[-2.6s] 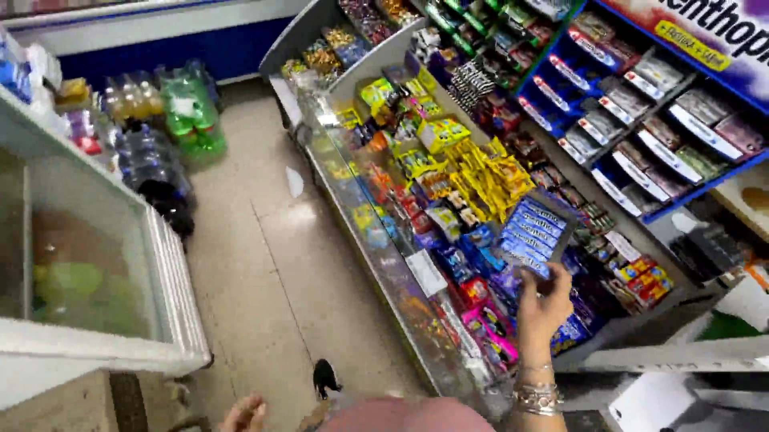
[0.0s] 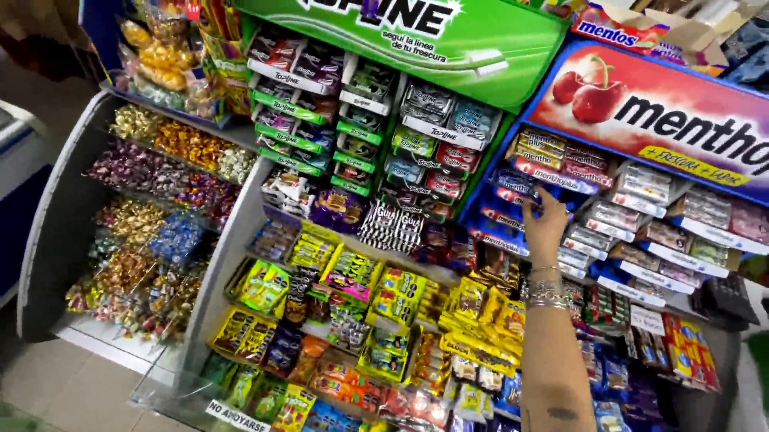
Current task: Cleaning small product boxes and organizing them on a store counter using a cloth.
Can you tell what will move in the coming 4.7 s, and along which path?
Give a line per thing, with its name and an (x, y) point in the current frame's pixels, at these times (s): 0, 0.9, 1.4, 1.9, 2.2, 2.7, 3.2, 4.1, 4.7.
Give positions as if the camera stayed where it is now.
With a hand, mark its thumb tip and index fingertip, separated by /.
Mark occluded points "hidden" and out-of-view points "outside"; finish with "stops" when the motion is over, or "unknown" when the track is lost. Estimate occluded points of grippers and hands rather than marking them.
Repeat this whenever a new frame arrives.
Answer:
blue Menthoplus box with candy packs: (517, 184) (600, 219) hidden hidden hidden hidden hidden hidden hidden
right hand: (522, 204)/(534, 187) outside outside outside outside outside outside outside outside

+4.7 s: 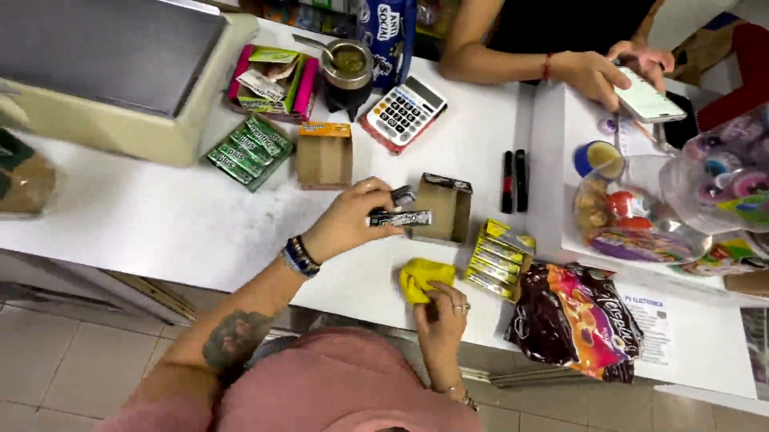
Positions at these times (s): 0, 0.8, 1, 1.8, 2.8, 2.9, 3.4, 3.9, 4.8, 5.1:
yellow cloth: (424, 278) (408, 246) (385, 268) (372, 280) (390, 229) (381, 211) (375, 239) (382, 241) (346, 292) (333, 274)
black Menthoplus cardboard box: (442, 209) (431, 206) (395, 224) (386, 236) (326, 244) (327, 247) (315, 267) (307, 258) (324, 261) (329, 262)
black Menthoplus candy pack: (400, 218) (261, 244) stops
black Menthoplus candy pack: (398, 197) (244, 219) stops
orange Menthoplus cardboard box: (324, 156) (324, 156) (324, 156) (261, 77) (249, 84) stops
left hand: (399, 235)/(390, 218) (257, 256)/(247, 226) (264, 234)/(259, 213) (238, 105)/(235, 106) (331, 287)/(332, 223) (332, 290)/(331, 229) (322, 324)/(309, 264) (327, 323)/(316, 228) (332, 324)/(320, 233) (326, 326)/(322, 234)
right hand: (423, 301)/(427, 298) (403, 262)/(408, 247) (386, 279)/(385, 268) (368, 286)/(369, 278) (385, 248)/(384, 219) (381, 232)/(371, 203) (377, 252)/(371, 229) (357, 255)/(348, 240) (345, 294)/(331, 281) (337, 277)/(328, 265)

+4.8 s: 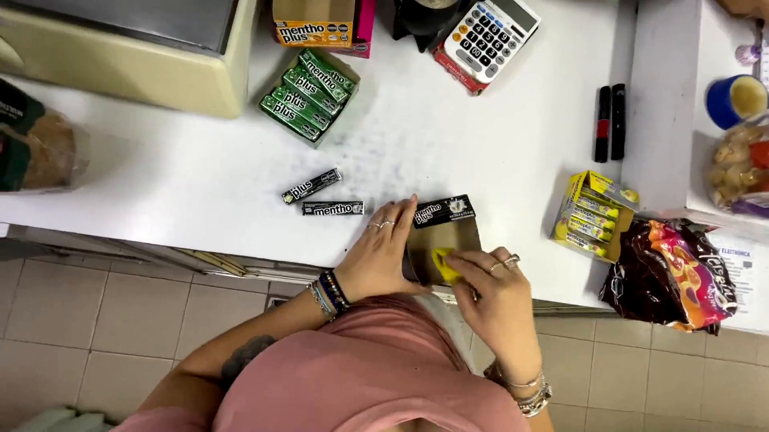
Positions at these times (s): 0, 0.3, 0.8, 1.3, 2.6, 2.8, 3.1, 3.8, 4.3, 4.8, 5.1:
yellow cloth: (446, 264) (415, 239) (425, 277) (439, 265) (485, 250) (473, 249) (451, 246) (455, 245) (482, 244) (443, 284) (501, 293)
black Menthoplus cardboard box: (442, 239) (446, 241) (446, 241) (463, 237) (472, 250) (472, 250) (466, 244) (467, 253) (474, 261) (467, 258) (451, 235)
left hand: (429, 296)/(413, 199) (421, 297)/(417, 201) (424, 297)/(423, 202) (416, 270)/(414, 193) (429, 286)/(447, 240) (429, 287)/(448, 240) (435, 281)/(451, 238) (430, 291)/(450, 243) (436, 299)/(453, 254) (438, 293)/(449, 249) (431, 274)/(424, 207)
right hand: (459, 271)/(443, 258) (427, 245)/(417, 232) (438, 279)/(421, 281) (445, 274)/(433, 267) (481, 270)/(472, 254) (475, 268)/(481, 239) (449, 256)/(451, 235) (461, 246)/(463, 237) (475, 257)/(485, 255) (448, 273)/(447, 273) (538, 295)/(531, 270)

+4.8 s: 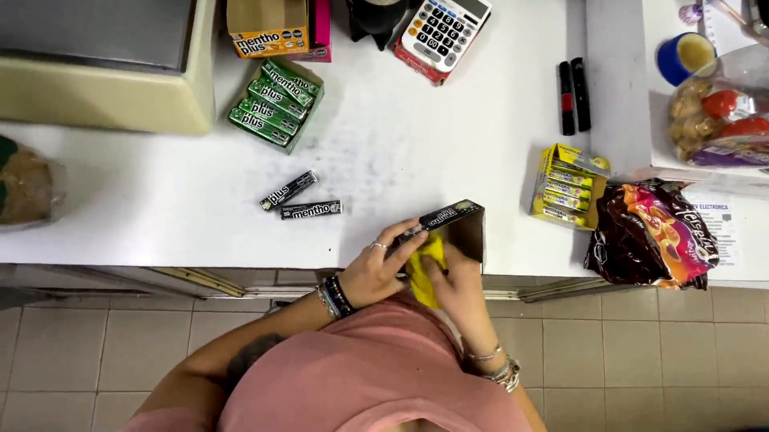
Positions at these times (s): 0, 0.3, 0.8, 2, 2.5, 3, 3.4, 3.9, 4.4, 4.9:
yellow cloth: (425, 269) (484, 271) (519, 261) (494, 232) (474, 247) (440, 259) (455, 252) (477, 255) (475, 229) (476, 253)
black Menthoplus cardboard box: (445, 240) (425, 219) (446, 215) (437, 238) (417, 242) (412, 216) (420, 236) (435, 228) (443, 248) (420, 242)
left hand: (422, 278)/(424, 232) (412, 260)/(394, 194) (427, 264)/(410, 221) (402, 256)/(441, 256) (431, 303)/(433, 273) (427, 277)/(415, 247) (423, 290)/(430, 263) (419, 311)/(434, 251) (442, 299)/(438, 293) (409, 294)/(425, 278)
right hand: (429, 257)/(428, 258) (520, 268)/(511, 245) (503, 269)/(528, 266) (494, 248)/(494, 216) (470, 261)/(498, 220) (442, 272)/(448, 252) (452, 267)/(445, 249) (480, 263)/(480, 244) (471, 236)/(466, 215) (470, 254)/(478, 237)

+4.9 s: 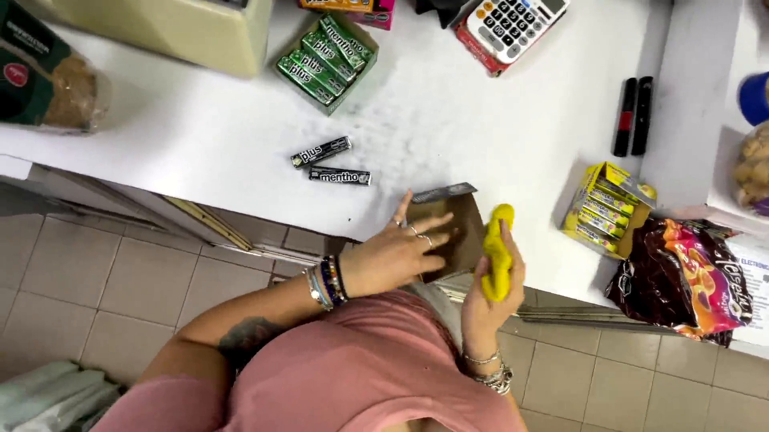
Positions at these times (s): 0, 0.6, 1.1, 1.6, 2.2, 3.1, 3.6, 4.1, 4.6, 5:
yellow cloth: (497, 252) (495, 221) (401, 265) (497, 256) (566, 252) (509, 239) (528, 287) (384, 220) (410, 230) (514, 255)
black Menthoplus cardboard box: (442, 229) (436, 201) (436, 201) (436, 201) (436, 201) (438, 205) (440, 189) stops
black Menthoplus candy pack: (340, 176) (342, 180) (436, 234) (464, 237) (448, 215) (423, 240) (423, 224) stops
black Menthoplus candy pack: (321, 151) (321, 151) (321, 151) (321, 151) (321, 151) (321, 151) (319, 152) (351, 203) (397, 216) (439, 199)
left hand: (419, 279)/(439, 266) (336, 191)/(341, 171) (404, 239)/(412, 225) (454, 245)/(450, 228) (440, 227)/(438, 213) (406, 239)/(422, 229) (307, 166)/(304, 151) (333, 218)/(336, 198) (390, 227)/(413, 190) (422, 203)/(430, 181)
right hand: (492, 251)/(504, 236) (495, 242)/(500, 215) (407, 281)/(396, 269) (492, 267)/(506, 245) (569, 262)/(571, 239) (511, 241)/(527, 229) (508, 282)/(539, 280) (384, 224)/(380, 212) (415, 233)/(408, 217) (519, 263)/(534, 234)

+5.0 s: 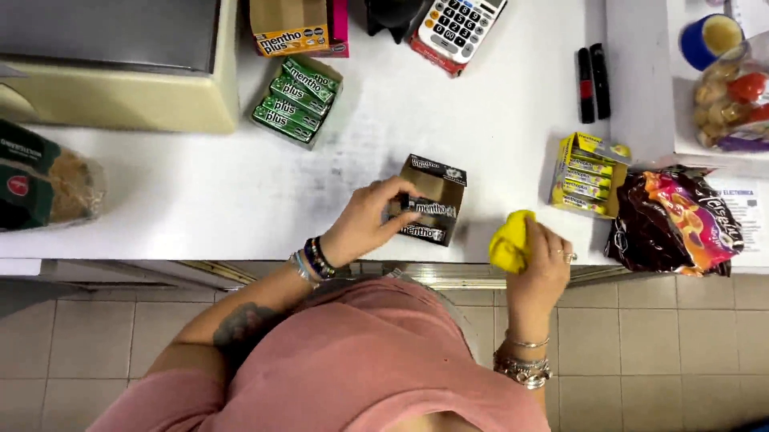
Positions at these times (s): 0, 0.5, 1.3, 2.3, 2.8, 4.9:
yellow cloth: (512, 241) (513, 223) (519, 206) stops
black Menthoplus cardboard box: (430, 200) (430, 200) (391, 221) outside outside outside
black Menthoplus candy pack: (422, 232) (422, 234) (398, 255) outside outside hidden
black Menthoplus candy pack: (430, 209) (424, 222) (392, 244) outside outside hidden
left hand: (416, 216)/(418, 195) (413, 243)/(429, 205) (367, 266)/(354, 233) outside outside unknown
right hand: (519, 247)/(525, 218) (444, 272)/(459, 215) (418, 258)/(409, 229) outside outside outside

